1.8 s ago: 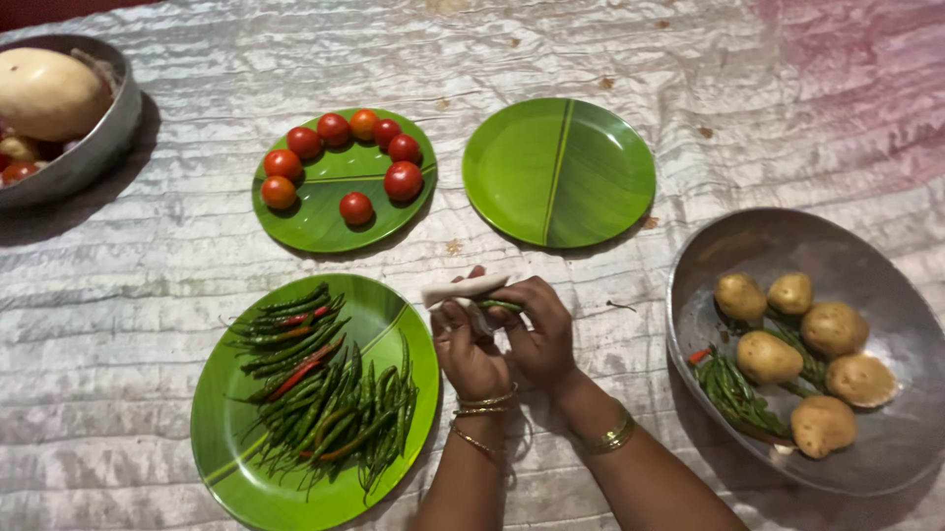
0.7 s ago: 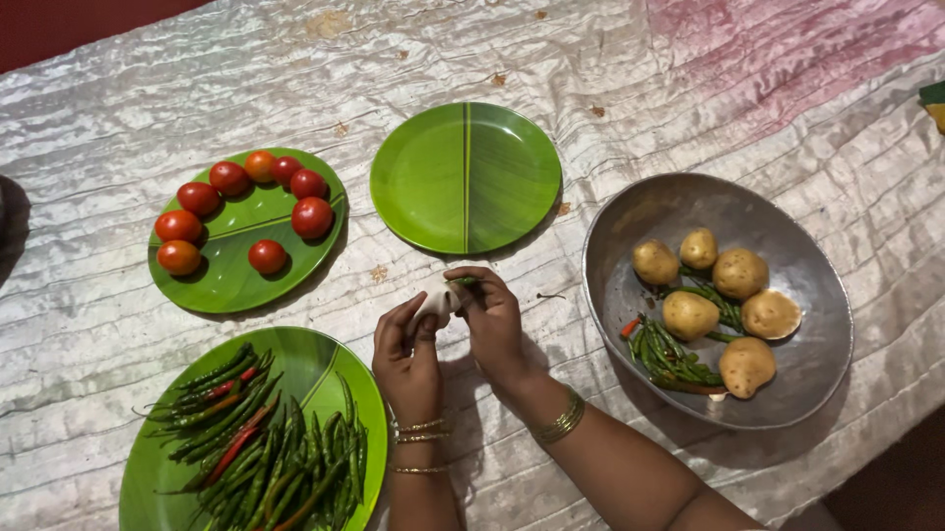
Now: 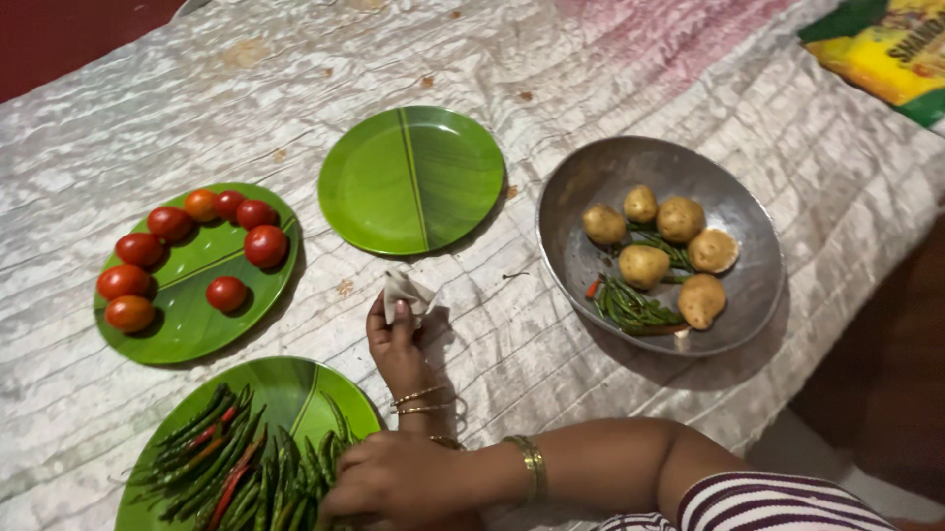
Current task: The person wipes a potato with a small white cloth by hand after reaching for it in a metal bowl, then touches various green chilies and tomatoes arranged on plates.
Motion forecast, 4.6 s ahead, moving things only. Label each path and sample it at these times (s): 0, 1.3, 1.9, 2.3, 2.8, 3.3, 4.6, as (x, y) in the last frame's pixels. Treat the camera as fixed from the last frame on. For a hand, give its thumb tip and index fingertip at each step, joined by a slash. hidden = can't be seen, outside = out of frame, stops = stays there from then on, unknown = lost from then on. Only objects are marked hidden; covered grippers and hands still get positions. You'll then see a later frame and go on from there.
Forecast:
small white cloth: (408, 295) (405, 294) (409, 287) (411, 292) (397, 312) (414, 317) (418, 320)
metal bowl of potatoes and chilies: (660, 245) (675, 241) (685, 146) (680, 179) stops
left hand: (399, 301)/(393, 289) (398, 297)/(412, 285) (401, 294)/(415, 284) (399, 297)/(410, 281) (379, 320)/(388, 300) (379, 328)/(421, 305) (406, 327)/(415, 302)
right hand: outside/(330, 523) (642, 349)/(651, 315) (620, 209)/(620, 210) (610, 215)/(623, 199) (638, 172)/(646, 167) (508, 260)/(499, 250) (435, 317)/(427, 305)

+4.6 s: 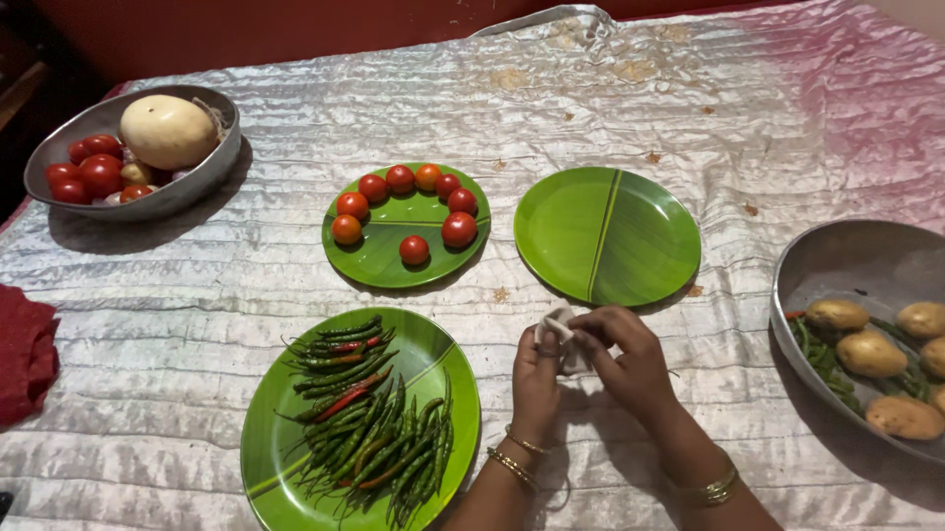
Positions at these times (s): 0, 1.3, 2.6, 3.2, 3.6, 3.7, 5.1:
small white cloth: (558, 335) (589, 342) (583, 326) (583, 332) (594, 348) (591, 343) (566, 346)
green chili: hidden (635, 298) hidden (597, 296) (615, 299) (635, 285) hidden
left hand: (547, 335)/(561, 320) (550, 340)/(573, 326) (561, 343)/(587, 339) (575, 339)/(590, 331) (584, 341)/(601, 340) (576, 336)/(594, 331) (549, 336)/(564, 328)
right hand: (580, 335)/(578, 323) (644, 306)/(646, 299) (600, 339)/(607, 330) (594, 325)/(595, 314) (634, 293)/(641, 290) (638, 291)/(646, 289) (579, 357)/(583, 347)

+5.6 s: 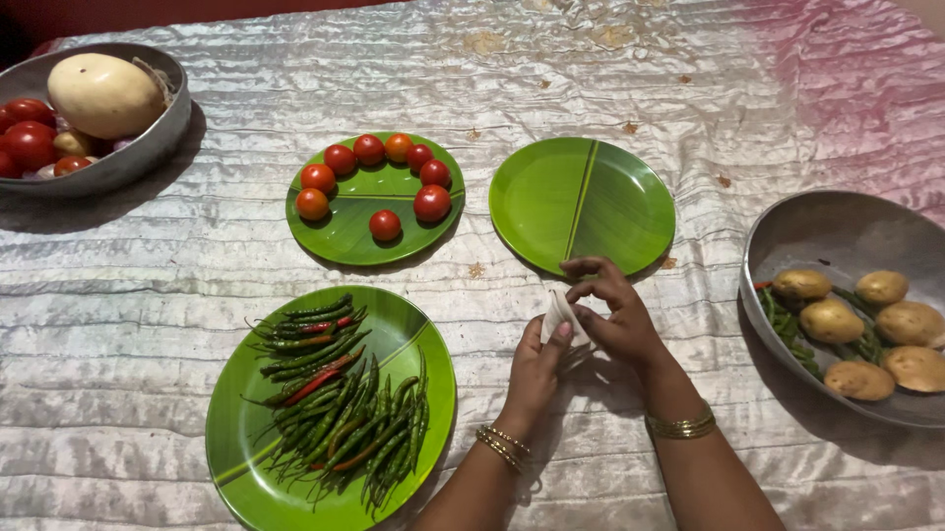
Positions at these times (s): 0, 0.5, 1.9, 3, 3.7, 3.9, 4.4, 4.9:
small white cloth: (561, 317) (569, 323) (529, 323) (534, 322) (537, 328) (526, 330) (509, 332) (514, 334)
green chili: (570, 274) (612, 259) (528, 316) hidden hidden hidden hidden hidden
left hand: (562, 324)/(571, 318) (565, 325)/(574, 319) (521, 315)/(530, 309) (513, 304)/(539, 323) (516, 305)/(539, 320) (506, 309)/(531, 320) (492, 304)/(520, 312) (496, 310)/(524, 318)
right hand: (568, 310)/(568, 300) (627, 263)/(631, 257) (550, 355)/(538, 342) (419, 470)/(392, 450) (414, 482)/(385, 465) (405, 479)/(386, 464) (620, 284)/(632, 283) (772, 283)/(794, 292)

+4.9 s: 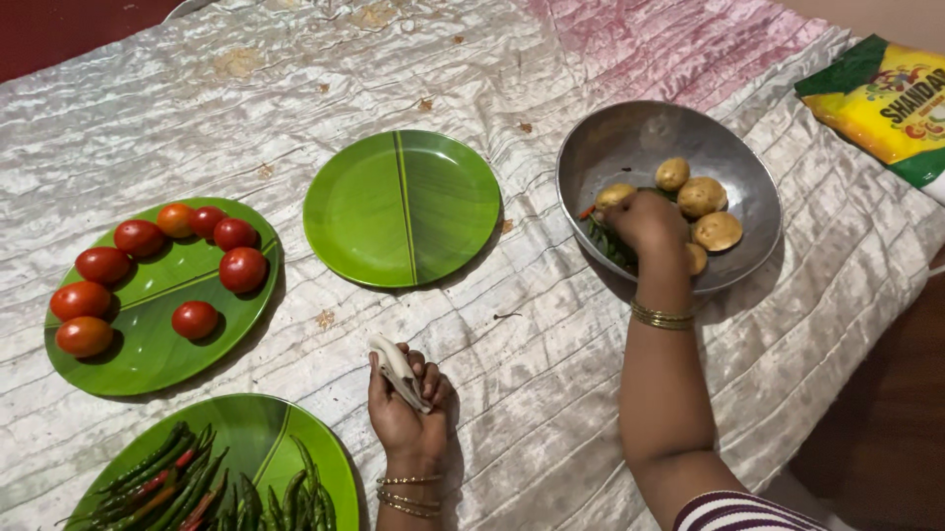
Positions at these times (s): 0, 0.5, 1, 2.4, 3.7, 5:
small white cloth: (399, 372) (403, 372) (351, 370) (349, 381) (367, 358) (368, 353)
left hand: (368, 356)/(401, 350) (370, 357)/(402, 349) (339, 399)/(340, 354) (345, 388)/(343, 365) (367, 359)/(368, 339) (387, 370)/(358, 335)
right hand: (603, 213)/(622, 213) (584, 212)/(605, 214) (382, 378)/(379, 350) (370, 401)/(376, 384) (391, 399)/(396, 380) (386, 351)/(377, 326)

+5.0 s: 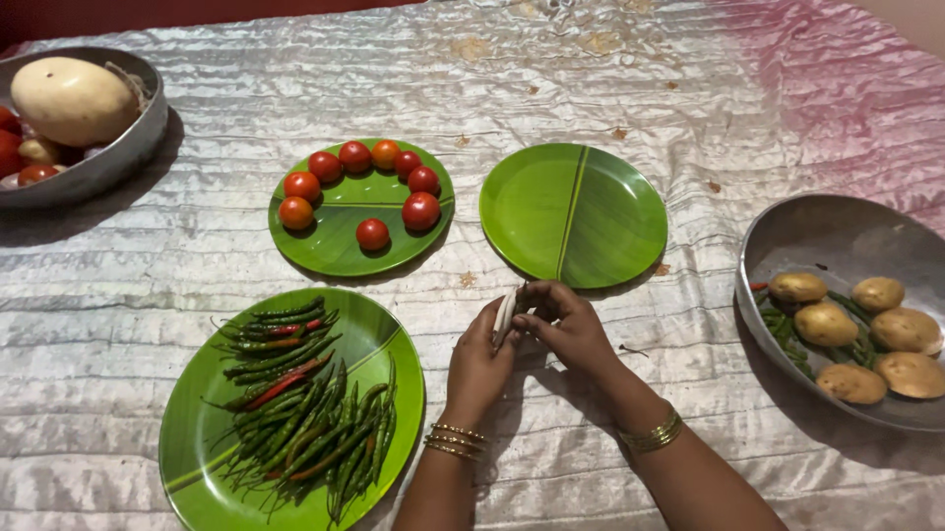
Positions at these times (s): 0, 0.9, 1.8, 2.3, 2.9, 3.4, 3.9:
small white cloth: (505, 316) (498, 310) (520, 320) (520, 327) (492, 313) (482, 310) (490, 313)
green chili: hidden (496, 292) (490, 294) (517, 282) (547, 268) (487, 310) hidden
left hand: (514, 336)/(504, 297) (471, 308)/(497, 297) (520, 331)/(521, 304) (512, 332)/(509, 302) (475, 316)/(471, 294) (499, 318)/(488, 303) (498, 315)/(505, 307)
right hand: (520, 321)/(521, 297) (524, 322)/(506, 296) (528, 320)/(518, 297) (526, 336)/(521, 316) (551, 290)/(547, 284) (520, 339)/(523, 333) (515, 346)/(522, 334)

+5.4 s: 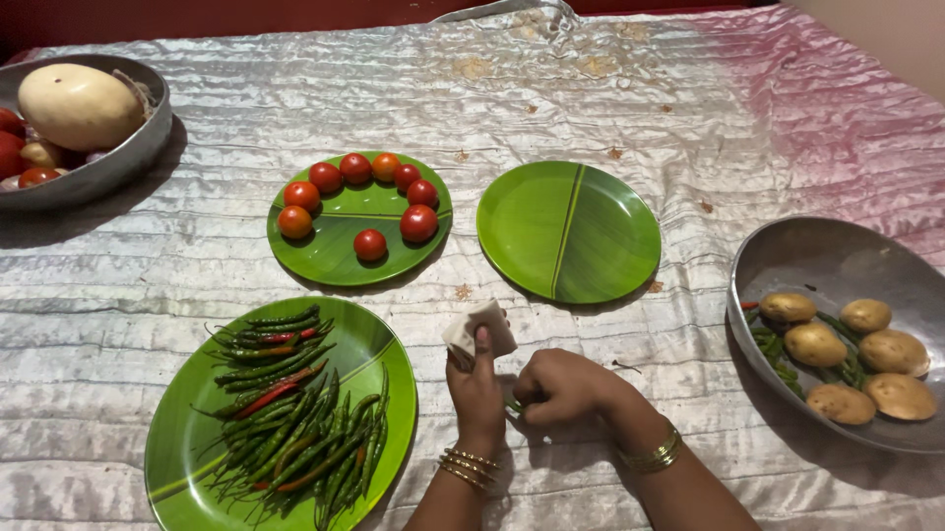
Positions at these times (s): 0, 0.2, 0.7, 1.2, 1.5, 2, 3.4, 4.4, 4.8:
small white cloth: (481, 332) (502, 334) (511, 329) (514, 335) (517, 337) (511, 341) (488, 333) (518, 327) (524, 335)
green chili: (515, 409) (518, 393) (526, 353) (533, 313) (536, 310) (514, 307) (511, 357) (533, 332) (542, 322)
left hand: (481, 331)/(486, 322) (508, 336)/(507, 324) (513, 359)/(516, 311) (516, 356)/(511, 327) (515, 359)/(518, 322) (504, 329)/(521, 319) (488, 328)/(513, 328) (518, 332)/(525, 332) (536, 340)/(527, 344)
right hand: (534, 417)/(547, 405) (533, 398)/(542, 385) (530, 341)/(522, 329) (537, 321)/(535, 310) (547, 309)/(546, 300) (540, 320)/(539, 304) (532, 372)/(532, 359) (531, 341)/(533, 325) (548, 325)/(550, 313)

